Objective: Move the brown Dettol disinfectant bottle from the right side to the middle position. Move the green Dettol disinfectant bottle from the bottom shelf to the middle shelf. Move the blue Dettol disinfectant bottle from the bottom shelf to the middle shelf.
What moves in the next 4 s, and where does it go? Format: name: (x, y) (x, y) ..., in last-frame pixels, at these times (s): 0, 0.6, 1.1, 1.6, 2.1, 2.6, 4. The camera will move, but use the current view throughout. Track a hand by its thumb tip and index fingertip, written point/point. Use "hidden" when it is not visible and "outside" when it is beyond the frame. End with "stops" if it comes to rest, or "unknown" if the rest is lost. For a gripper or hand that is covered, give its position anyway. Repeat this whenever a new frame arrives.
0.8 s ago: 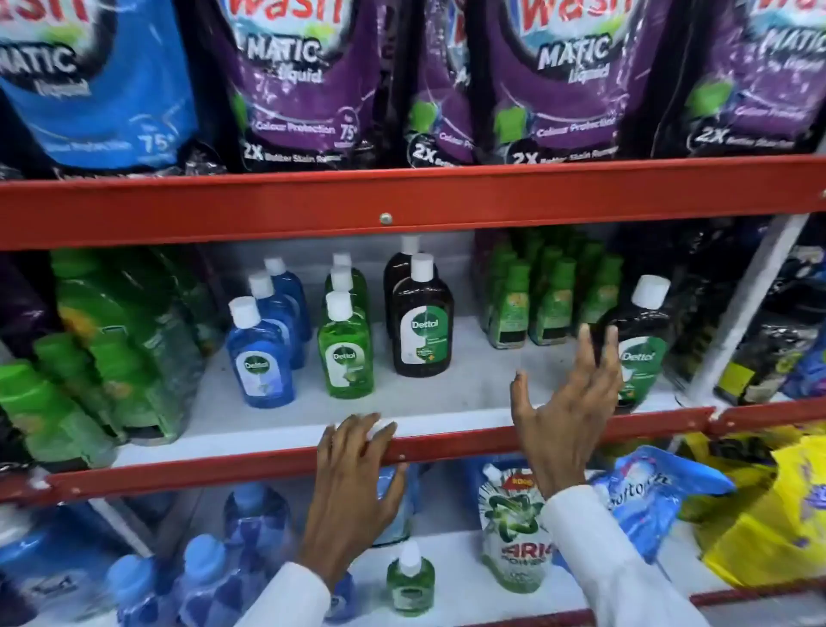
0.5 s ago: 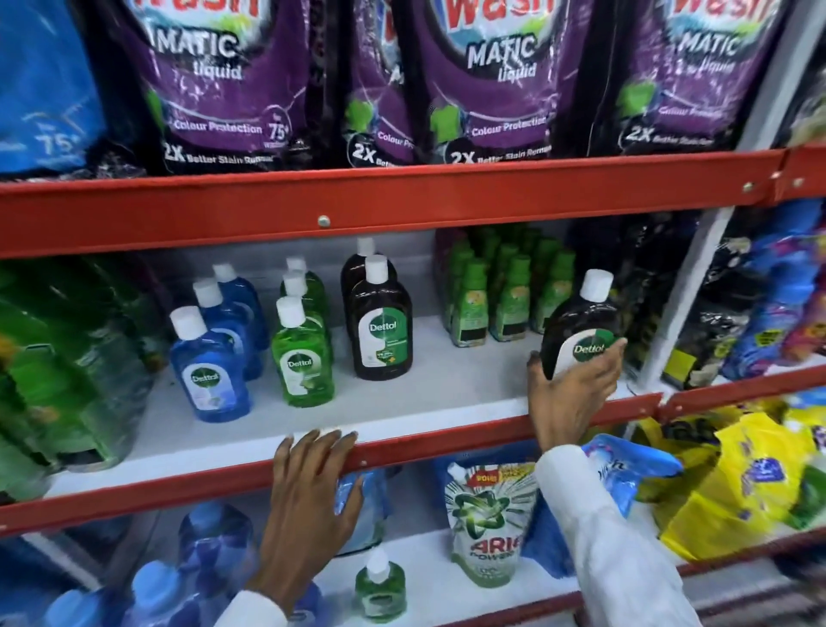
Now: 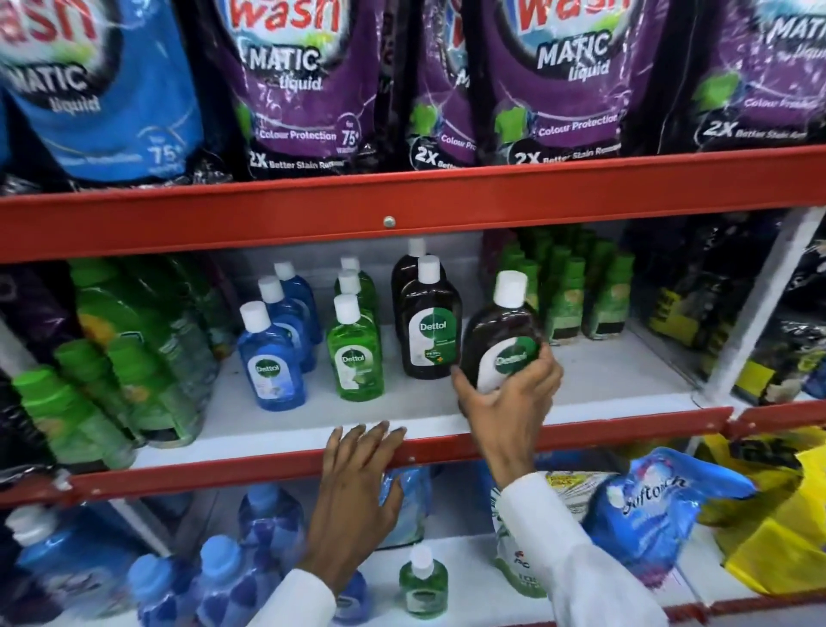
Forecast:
brown Dettol bottle: (501, 340) (437, 360) stops
green Dettol bottle: (423, 584) (423, 584) (419, 584) (393, 511) (343, 381) (347, 389) (336, 388)
blue Dettol bottle: (351, 597) (351, 597) (351, 597) (351, 597) (351, 597) (351, 597) (248, 385)
left hand: (399, 481)/(401, 432) (379, 489)/(379, 433) (328, 491)/(322, 442) (278, 501)/(287, 441) (280, 509)/(287, 444) (279, 511)/(285, 443) (196, 522)/(217, 449)
right hand: (453, 370)/(540, 345) (390, 391)/(478, 359) (419, 618)/(417, 556) (379, 524)/(398, 479) (327, 377)/(348, 348) (343, 398)/(366, 325) (227, 384)/(241, 354)

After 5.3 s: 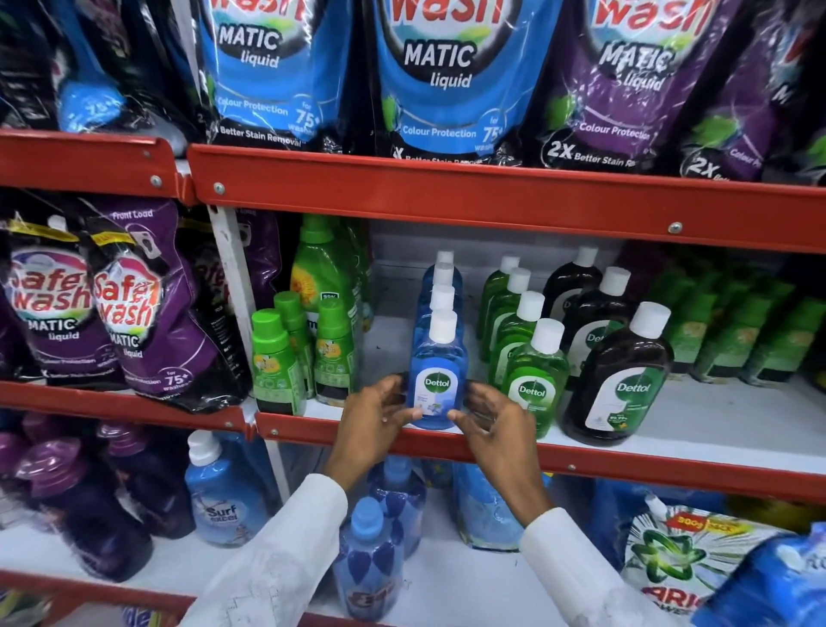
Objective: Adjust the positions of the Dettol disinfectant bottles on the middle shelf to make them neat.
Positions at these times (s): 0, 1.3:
left hand: (420, 414)/(409, 383) (508, 420)/(499, 389)
right hand: (450, 414)/(462, 385) (560, 422)/(564, 399)

